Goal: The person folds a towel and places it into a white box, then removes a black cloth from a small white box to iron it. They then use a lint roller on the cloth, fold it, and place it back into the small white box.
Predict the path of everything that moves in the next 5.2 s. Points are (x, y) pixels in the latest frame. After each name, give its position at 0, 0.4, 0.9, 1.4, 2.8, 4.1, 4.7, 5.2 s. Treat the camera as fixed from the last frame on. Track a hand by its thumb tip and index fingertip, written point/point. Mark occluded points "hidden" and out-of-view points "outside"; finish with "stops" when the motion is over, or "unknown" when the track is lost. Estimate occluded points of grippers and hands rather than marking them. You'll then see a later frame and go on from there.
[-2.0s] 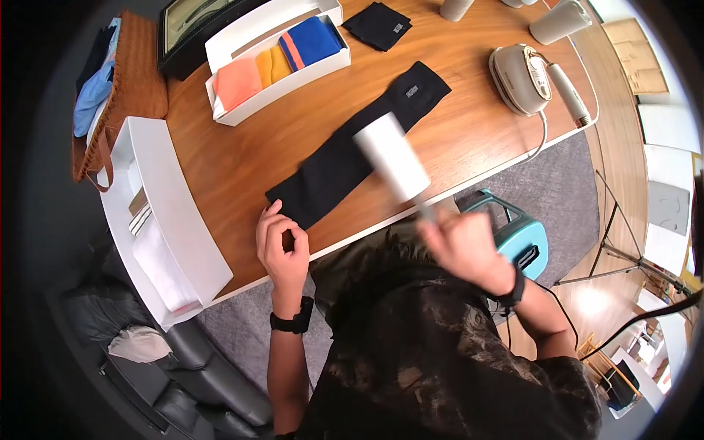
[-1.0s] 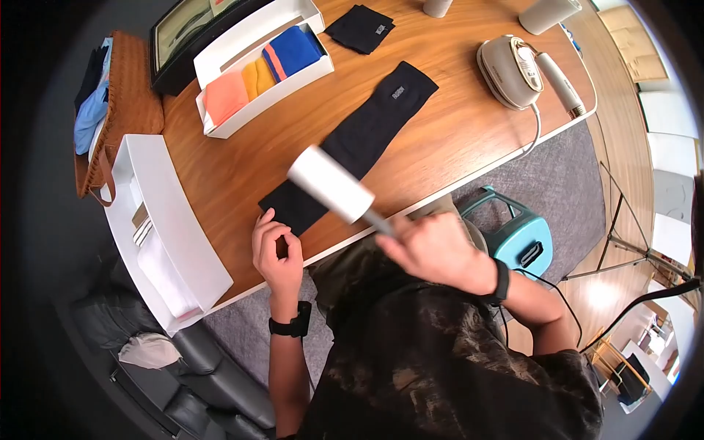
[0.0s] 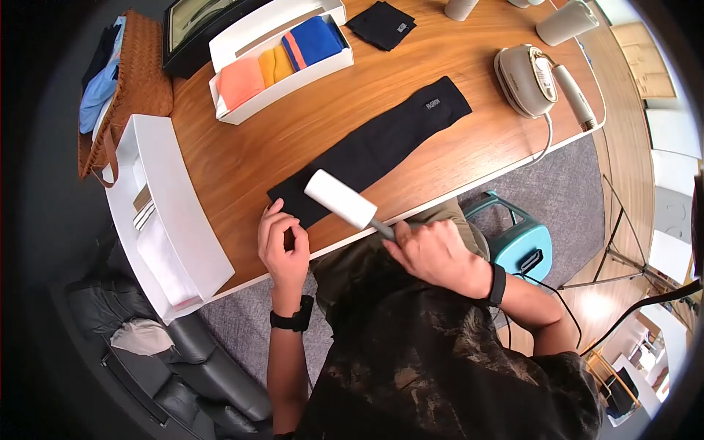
long black cloth sleeve: (368, 152) (374, 152) (383, 157) (379, 157) (390, 158) (382, 163) (370, 184) (325, 217)
white lint roller with gray handle: (360, 213) (474, 127) (375, 210) (478, 139) (362, 276) (406, 232) (386, 240) (380, 237)
left hand: (292, 223)/(294, 223) (294, 223)/(298, 210) (312, 233)/(317, 223) (313, 233)/(317, 222) (324, 205)/(326, 189) (327, 179)/(320, 188) (300, 194)/(307, 195) (311, 235)/(308, 227)
right hand: (388, 243)/(411, 238) (477, 169)/(496, 180) (401, 246)/(424, 245) (479, 188)/(496, 196) (397, 294)/(416, 282) (436, 262)/(453, 258) (418, 265)/(434, 260) (408, 271)/(425, 269)

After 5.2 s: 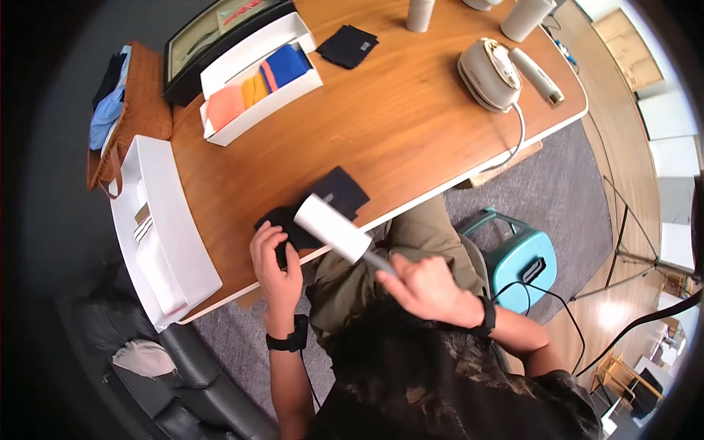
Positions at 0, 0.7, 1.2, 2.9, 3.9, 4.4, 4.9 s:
long black cloth sleeve: (301, 228) (287, 225) (342, 196) (324, 214) (329, 202) (339, 199) (325, 208)
white lint roller with gray handle: (352, 243) (344, 251) (419, 192) (387, 222) (339, 249) (412, 196) (366, 232)
left hand: (288, 245)/(284, 236) (287, 247)/(280, 240) (287, 247)/(284, 236) (286, 250)/(287, 222) (285, 247)/(283, 234) (287, 249)/(287, 223) (331, 227)/(306, 197)
right hand: (381, 277)/(402, 275) (373, 282)/(394, 279) (434, 222)/(453, 235) (414, 244)/(425, 257) (371, 286)/(385, 288) (427, 232)/(433, 246) (397, 262)/(411, 265)

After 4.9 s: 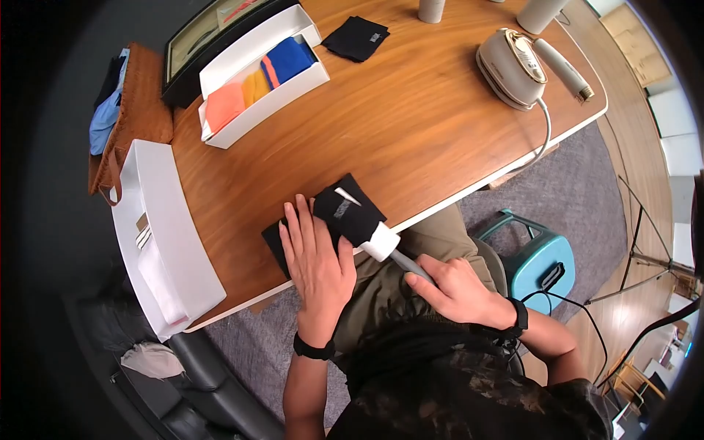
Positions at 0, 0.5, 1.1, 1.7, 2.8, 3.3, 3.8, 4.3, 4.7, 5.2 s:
long black cloth sleeve: (334, 216) (362, 194) (367, 189) (359, 200) (356, 222) (344, 222) (326, 248) (324, 227) (293, 208) (312, 227)
white lint roller with gray handle: (381, 242) (485, 164) (365, 231) (451, 188) (453, 81) (435, 89) stops
left hand: (342, 237)/(314, 204) (331, 238)/(298, 201) (328, 230)/(298, 196) (349, 234)/(319, 192) (372, 282)/(360, 259) (362, 242)/(390, 242) (348, 273)/(360, 258) (332, 247)/(336, 227) (302, 227)/(308, 217) (260, 211)/(271, 182)
right hand: (414, 277)/(429, 278) (497, 209)/(494, 229) (397, 268)/(411, 275) (472, 233)/(475, 249) (479, 121)/(490, 113) (369, 204)/(365, 178) (354, 259)/(357, 242) (313, 206)/(318, 218) (260, 214)/(222, 153) (332, 175)/(320, 160)

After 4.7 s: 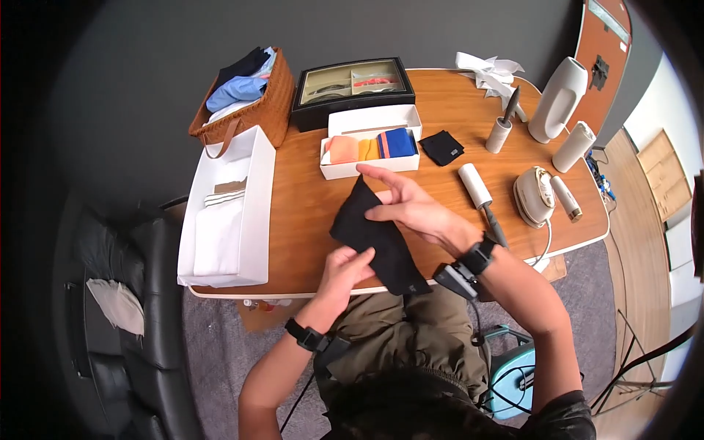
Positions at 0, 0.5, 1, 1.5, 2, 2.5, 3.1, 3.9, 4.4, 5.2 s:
long black cloth sleeve: (374, 234) (372, 258) (349, 244) (349, 241) (351, 243) (355, 231) (365, 185) (392, 272) (390, 267) (382, 259)
left hand: (373, 250)/(377, 247) (345, 229)/(363, 214) (318, 221)/(327, 205) (316, 219)/(323, 207) (319, 213)/(329, 212) (345, 210)/(352, 203) (364, 192)/(356, 175) (378, 303)/(391, 264) (377, 296)/(389, 267) (372, 294)/(372, 280)
right hand: (372, 219)/(357, 176) (403, 227)/(398, 216) (375, 282)/(367, 267) (388, 267)/(383, 260) (393, 271)/(389, 262) (364, 248)/(379, 206) (380, 222)/(383, 169) (416, 289)/(408, 275) (407, 297)/(406, 287) (395, 244)/(394, 228)

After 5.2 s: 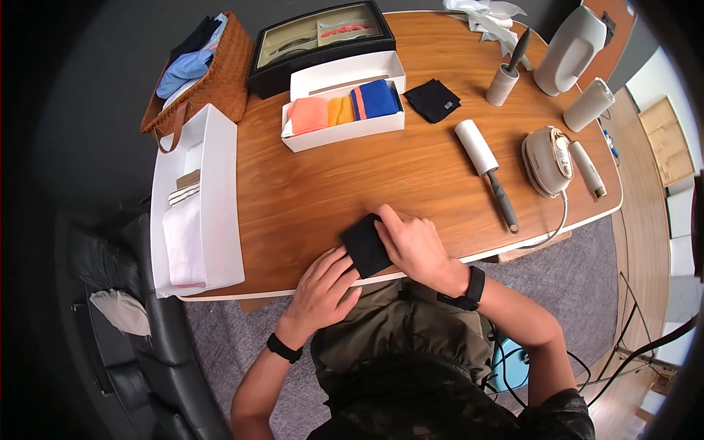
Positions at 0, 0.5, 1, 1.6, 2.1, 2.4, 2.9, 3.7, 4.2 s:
long black cloth sleeve: (367, 245) (367, 241) (382, 254) (373, 251) (365, 251) (365, 253) (376, 254) (401, 158) (341, 86)
left hand: (359, 289)/(357, 273) (376, 277)/(369, 241) (386, 294)/(384, 261) (367, 255)/(364, 238) (369, 263)/(366, 250) (371, 264)/(366, 247) (365, 263)/(360, 245) (340, 199)/(343, 191) (313, 130)/(316, 127)
right hand: (380, 229)/(378, 210) (363, 267)/(350, 228) (407, 289)/(393, 263) (387, 242)/(382, 231) (387, 265)/(376, 244) (387, 263)/(378, 241) (377, 259)/(368, 242) (412, 159)/(397, 140) (354, 84)/(347, 76)

